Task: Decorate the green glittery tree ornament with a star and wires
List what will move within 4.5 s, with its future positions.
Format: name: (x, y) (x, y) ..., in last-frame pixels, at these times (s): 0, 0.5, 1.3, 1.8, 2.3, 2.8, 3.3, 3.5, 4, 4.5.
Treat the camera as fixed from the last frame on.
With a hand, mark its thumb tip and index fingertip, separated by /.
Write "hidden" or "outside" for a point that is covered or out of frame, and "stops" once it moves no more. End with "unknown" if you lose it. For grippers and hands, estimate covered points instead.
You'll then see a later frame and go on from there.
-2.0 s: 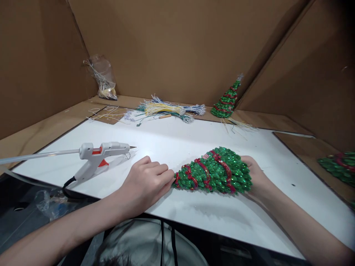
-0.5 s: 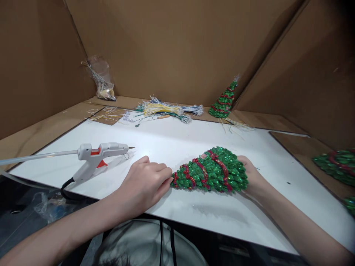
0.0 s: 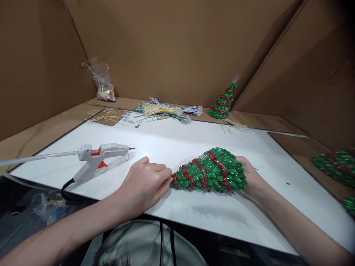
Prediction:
right hand: (214, 177)/(225, 180) (214, 178)/(231, 182) (214, 176)/(230, 181) (214, 176)/(230, 181) (213, 176)/(225, 179) (214, 176)/(223, 179) (214, 177)/(226, 180) (214, 177)/(225, 179) (214, 177)/(223, 177) (213, 175)/(215, 172)

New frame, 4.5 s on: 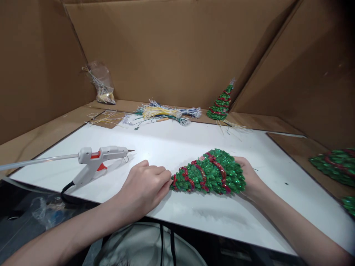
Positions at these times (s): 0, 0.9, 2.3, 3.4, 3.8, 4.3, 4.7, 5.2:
right hand: (211, 176)/(213, 173) (212, 176)/(224, 178) (211, 176)/(223, 179) (212, 176)/(225, 177) (212, 176)/(219, 176) (212, 177)/(225, 178) (212, 176)/(219, 177) (212, 177)/(219, 178)

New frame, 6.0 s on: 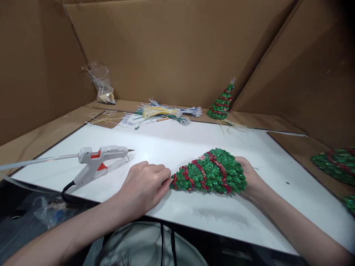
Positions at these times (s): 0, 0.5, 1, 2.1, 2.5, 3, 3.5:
right hand: (213, 176)/(217, 176) (213, 177)/(223, 177) (213, 177)/(223, 179) (213, 176)/(226, 179) (213, 175)/(225, 179) (213, 176)/(223, 177) (212, 176)/(213, 172)

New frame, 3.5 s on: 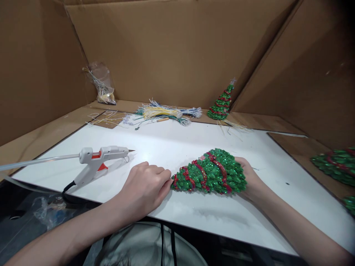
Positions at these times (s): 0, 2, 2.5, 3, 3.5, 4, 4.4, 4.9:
awl with wooden handle: (161, 120) hidden hidden hidden (187, 126) (156, 172) (149, 184) (150, 184)
left hand: (168, 179)/(163, 187) (169, 126)/(166, 122) (168, 124)/(165, 119) (175, 123)/(172, 119) (186, 126)/(190, 121) (179, 177)/(173, 179) (169, 190)/(169, 192) (168, 191)/(168, 193)
right hand: (212, 177)/(213, 172) (217, 178)/(217, 176) (223, 174)/(224, 177) (238, 152)/(229, 177) (221, 165)/(222, 176) (221, 161)/(225, 170) (225, 161)/(225, 171) (223, 161)/(233, 175)

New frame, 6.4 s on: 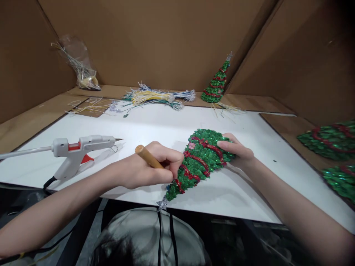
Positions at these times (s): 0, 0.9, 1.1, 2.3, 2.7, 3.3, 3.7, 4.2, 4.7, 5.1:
awl with wooden handle: (154, 161) (154, 157) (153, 157) (148, 163) (147, 164) (140, 164) (140, 170) (137, 177) stops
left hand: (170, 178)/(166, 182) (171, 177)/(164, 177) (170, 177)/(164, 178) (165, 184)/(167, 183) (162, 186)/(165, 183) (156, 184)/(159, 181) (159, 181)/(160, 182) (161, 181)/(158, 187) (162, 185)/(158, 187) (162, 188)/(159, 188)

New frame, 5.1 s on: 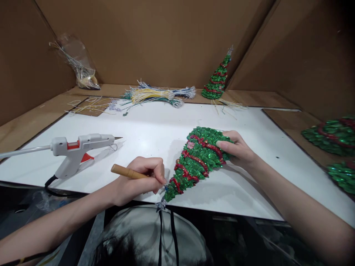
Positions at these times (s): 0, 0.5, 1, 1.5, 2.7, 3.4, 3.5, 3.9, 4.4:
awl with wooden handle: (137, 175) (132, 177) (131, 183) (132, 185) (131, 183) (134, 184) (133, 183) (127, 177) (120, 158)
left hand: (161, 185)/(157, 186) (157, 187)/(153, 189) (158, 184)/(150, 191) (160, 186)/(151, 193) (159, 185)/(151, 192) (160, 186)/(152, 193) (160, 186)/(153, 193) (157, 179)/(159, 183) (150, 155)/(164, 143)

